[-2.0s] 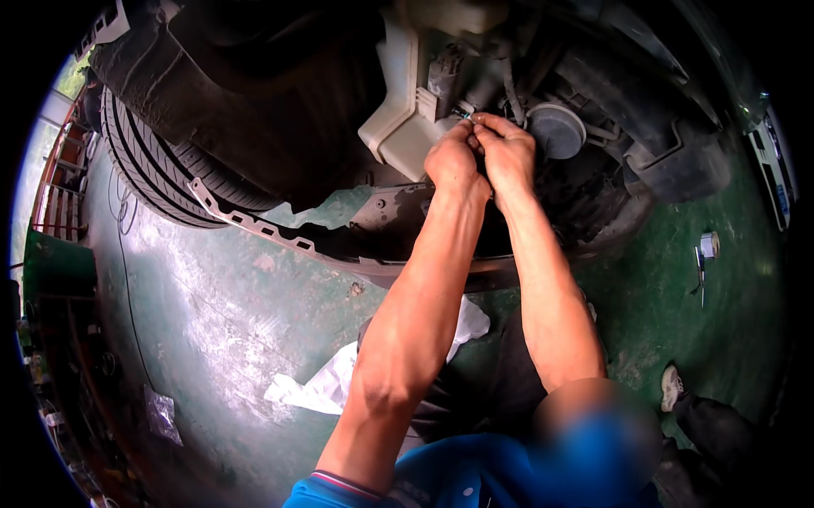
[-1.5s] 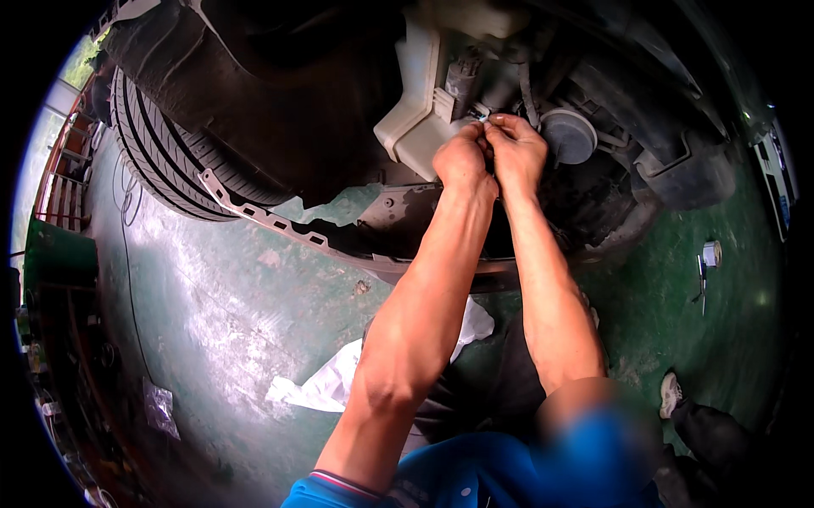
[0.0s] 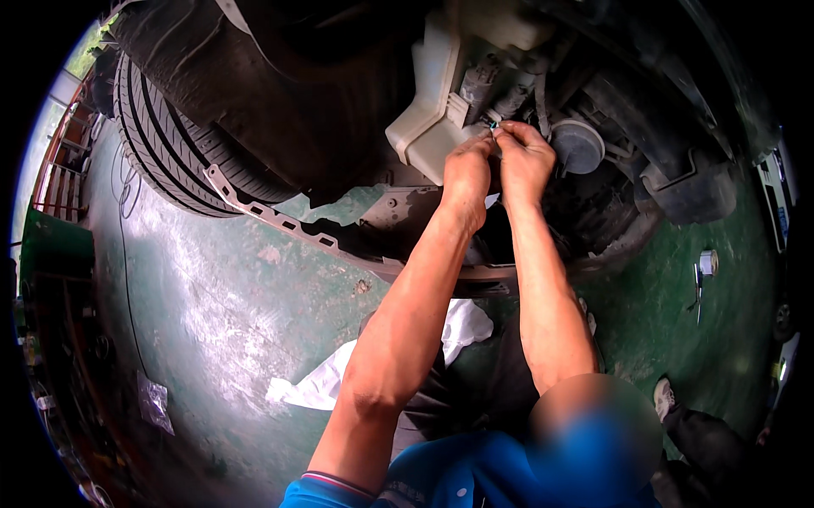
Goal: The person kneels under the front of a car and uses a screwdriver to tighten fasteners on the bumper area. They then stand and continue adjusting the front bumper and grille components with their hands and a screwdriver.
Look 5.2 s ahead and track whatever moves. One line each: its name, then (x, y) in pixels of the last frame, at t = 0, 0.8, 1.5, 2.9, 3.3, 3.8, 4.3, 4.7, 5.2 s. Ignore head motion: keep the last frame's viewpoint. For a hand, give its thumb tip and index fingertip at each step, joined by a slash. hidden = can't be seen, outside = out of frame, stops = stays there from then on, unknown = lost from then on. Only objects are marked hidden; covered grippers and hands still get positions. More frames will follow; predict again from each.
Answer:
long screwdriver with black handle: (698, 291) (698, 291) (698, 291) (698, 291) (698, 291) (698, 291) (688, 320) (659, 344) (662, 313)
small metal hose clamp: (492, 127) (485, 120) (462, 95) (437, 107) (441, 108) (426, 99) (463, 113) (466, 119) (474, 119)
left hand: (487, 137)/(497, 132) (478, 124)/(493, 126) (431, 95)/(447, 94) (432, 109)/(442, 108) (433, 110)/(446, 108) (421, 104)/(431, 100) (455, 113)/(461, 112) (456, 121)/(463, 118) (465, 121)/(472, 120)
right hand: (499, 128)/(500, 123) (497, 146)/(504, 122) (468, 139)/(486, 102) (605, 280)/(605, 255) (676, 331)/(678, 327) (681, 330)/(679, 328) (705, 310)/(704, 311) (682, 342)/(683, 330) (696, 374)/(697, 351)

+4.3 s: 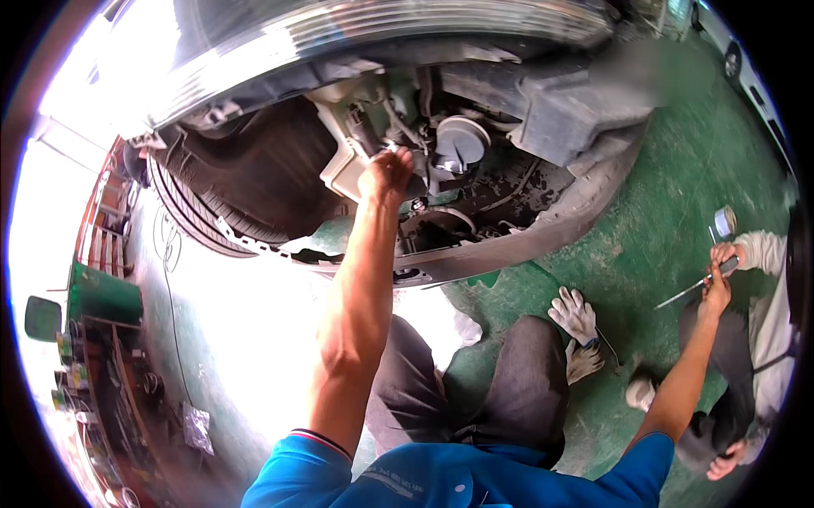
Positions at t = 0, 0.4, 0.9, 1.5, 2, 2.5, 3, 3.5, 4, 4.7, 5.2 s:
long screwdriver with black handle: (702, 282) (653, 312) (628, 273) (450, 171) (442, 167) (450, 169) stops
left hand: (385, 151)/(392, 149) (384, 157)/(392, 153) (385, 156)/(394, 152) (396, 155)/(404, 151) (395, 156)/(404, 153) (396, 155)/(403, 153) (398, 157)/(403, 154) (397, 160)/(403, 155) (397, 151)/(404, 152) (403, 158)/(411, 157) (405, 158)/(405, 156)
right hand: (715, 263)/(716, 265) (676, 303)/(676, 290) (689, 333)/(686, 305) (512, 201)/(503, 176) (509, 192)/(498, 170) (508, 196)/(498, 174) (502, 197)/(496, 177) (514, 193)/(506, 176) (512, 199)/(506, 181) (504, 195)/(499, 175) (501, 191)/(497, 172)

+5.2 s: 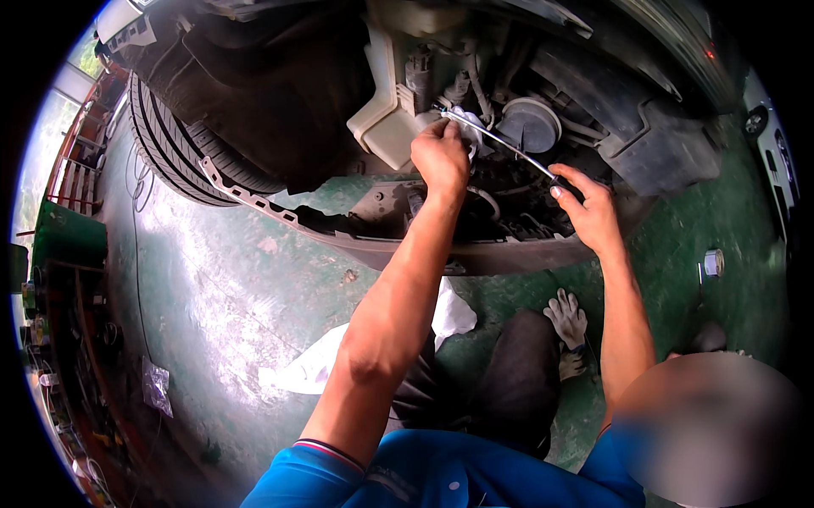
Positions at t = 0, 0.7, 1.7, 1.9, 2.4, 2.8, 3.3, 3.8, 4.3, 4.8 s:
right hand: (557, 190)/(555, 168) (578, 195)/(576, 172) (557, 185)/(549, 174) (564, 187)/(555, 176) (572, 191)/(571, 170) (569, 195)/(568, 172) (568, 187)/(563, 168) (574, 198)/(570, 179) (566, 195)/(564, 173) (561, 188)/(557, 165)

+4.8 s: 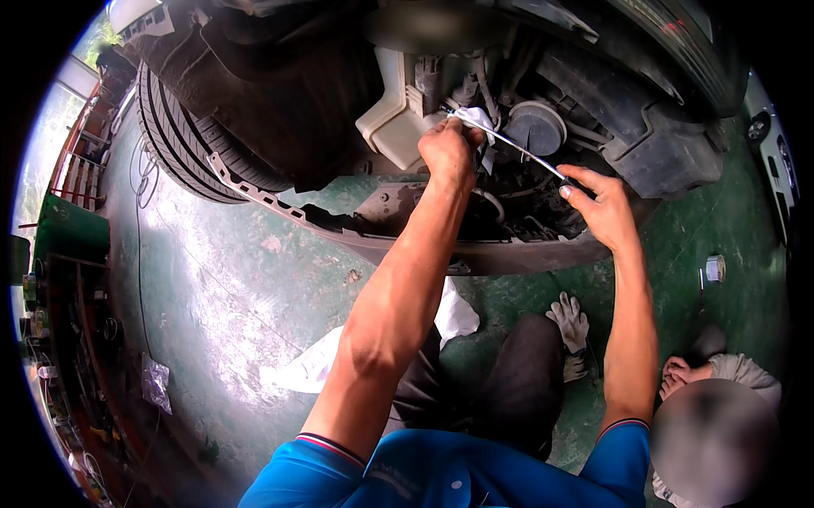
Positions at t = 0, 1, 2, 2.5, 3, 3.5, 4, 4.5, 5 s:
long screwdriver with black handle: (525, 151) (523, 158) (523, 160) (517, 169) (516, 167) (513, 164) (516, 161) stops
left hand: (457, 120)/(464, 120) (453, 116)/(466, 118) (459, 122)/(467, 122) (448, 132)/(447, 122) (456, 130)/(456, 121) (455, 129)/(458, 123) (473, 132)/(481, 132) (489, 137)/(498, 143) (492, 137)/(493, 142)
right hand: (565, 190)/(561, 168) (566, 205)/(565, 187) (568, 206)/(564, 191) (554, 216)/(555, 197) (553, 214)/(553, 197) (548, 207)/(548, 192) (549, 197)/(545, 184) (566, 214)/(568, 193) (561, 212)/(564, 191)

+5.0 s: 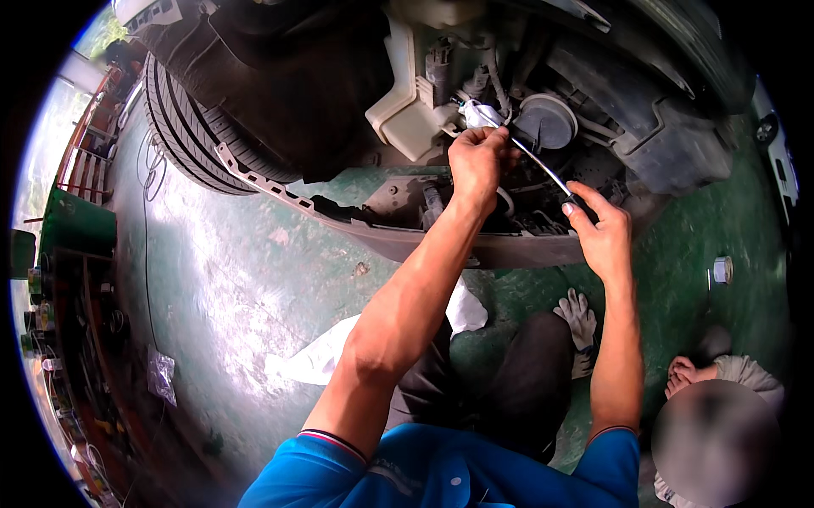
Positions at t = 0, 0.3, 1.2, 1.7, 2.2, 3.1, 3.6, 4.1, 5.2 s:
crumpled white tissue: (481, 116) (476, 117) (471, 110) (469, 106) (468, 105) (468, 105) (464, 106) (474, 158) (479, 116)
left hand: (502, 130)/(503, 135) (495, 133)/(495, 136) (460, 115)/(452, 117) (465, 113)/(465, 118) (463, 108)/(471, 117) (459, 105)/(468, 114) (462, 109)/(467, 118) (466, 105)/(466, 115) (466, 108)/(471, 111)
right hand: (570, 206)/(574, 185) (565, 203)/(567, 181) (563, 208)/(566, 188) (563, 203)/(566, 183) (563, 187)/(557, 176) (568, 206)/(565, 189) (554, 194)/(554, 177) (551, 193)/(554, 176) (581, 219)/(582, 198)

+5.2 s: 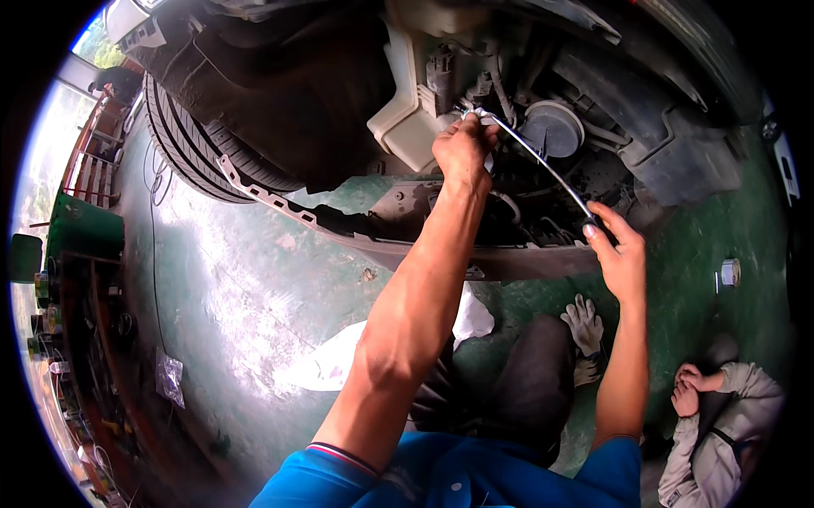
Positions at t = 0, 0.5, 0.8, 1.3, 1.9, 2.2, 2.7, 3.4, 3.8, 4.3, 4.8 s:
right hand: (590, 230)/(591, 208) (584, 208)/(584, 185) (581, 205)/(581, 181) (573, 204)/(572, 184) (579, 211)/(580, 189) (571, 207)/(571, 186) (564, 198)/(560, 182) (586, 222)/(584, 202) (577, 215)/(577, 194) (575, 208)/(575, 182) (565, 204)/(567, 182)

